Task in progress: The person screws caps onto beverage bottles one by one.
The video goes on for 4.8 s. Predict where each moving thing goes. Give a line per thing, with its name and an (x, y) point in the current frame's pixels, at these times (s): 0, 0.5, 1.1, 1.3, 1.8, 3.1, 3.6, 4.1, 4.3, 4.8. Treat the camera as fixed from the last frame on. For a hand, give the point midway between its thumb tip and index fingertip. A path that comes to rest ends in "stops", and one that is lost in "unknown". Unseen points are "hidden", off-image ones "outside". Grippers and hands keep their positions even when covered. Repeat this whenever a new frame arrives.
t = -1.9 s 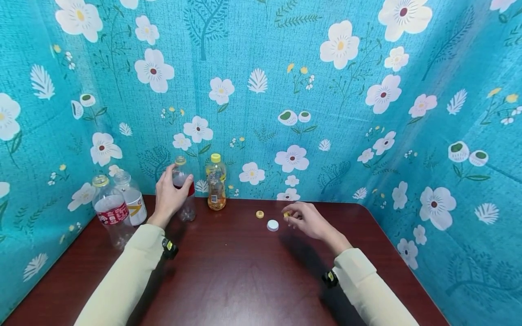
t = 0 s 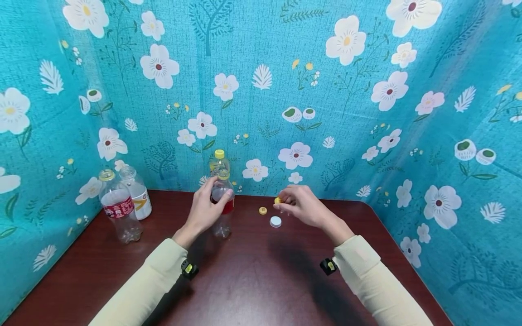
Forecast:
clear bottle with plain red label: (223, 205) (230, 207) (246, 213) (249, 214) (253, 216) stops
yellow bottle cap: (277, 200) (277, 196) (274, 183) (269, 179) (261, 181) (259, 186) stops
left hand: (231, 184) (239, 187) (258, 195) (261, 196) (266, 199) (269, 194) (265, 194) stops
right hand: (280, 205) (279, 200) (277, 186) (272, 182) (263, 185) (260, 184) (257, 188) (257, 188) (256, 187) (259, 179)

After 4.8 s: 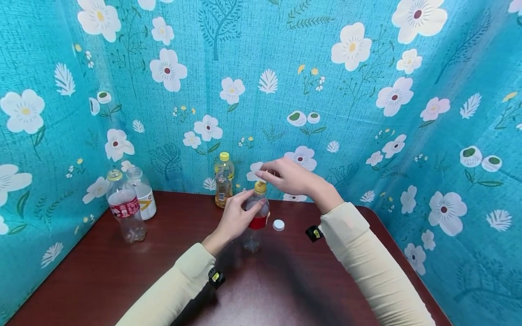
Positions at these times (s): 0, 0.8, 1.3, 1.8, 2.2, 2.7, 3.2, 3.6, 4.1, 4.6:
right hand: (264, 181) (264, 190) (260, 190) (265, 186) (259, 190) (261, 191) (260, 181) (258, 189) (264, 191) (258, 190)

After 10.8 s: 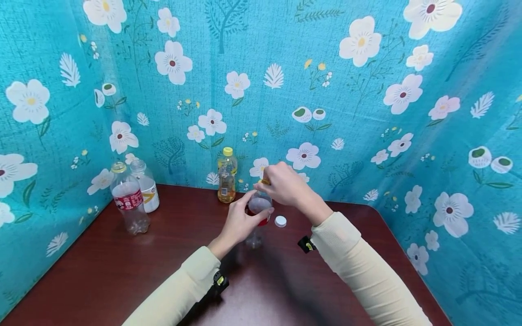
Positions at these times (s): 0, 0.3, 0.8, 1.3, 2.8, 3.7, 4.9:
clear bottle with plain red label: (259, 215) (258, 215) (257, 211) (246, 209) (205, 179) (200, 176) (201, 176)
yellow bottle cap: (265, 182) (265, 182) (265, 180) (254, 181) (202, 149) stops
left hand: (273, 201) (272, 201) (271, 199) (260, 195) (210, 162) (203, 159) (131, 166)
right hand: (266, 187) (264, 187) (262, 188) (262, 186) (284, 210) (277, 210) (271, 210)

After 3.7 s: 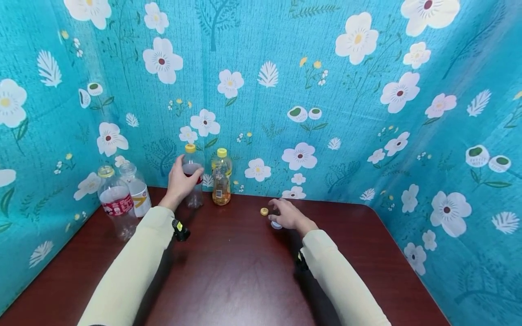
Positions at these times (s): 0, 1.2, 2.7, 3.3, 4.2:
large clear Coca-Cola bottle with lettered red label: (118, 205) (118, 205) (164, 206) (202, 214) (220, 216)
golden yellow bottle cap: (264, 211) (264, 211) (265, 212) (265, 212) (269, 195)
left hand: (196, 161) (118, 170) (169, 190) (211, 199) (230, 202)
right hand: (273, 212) (267, 212) (265, 215) (266, 214) (268, 198)

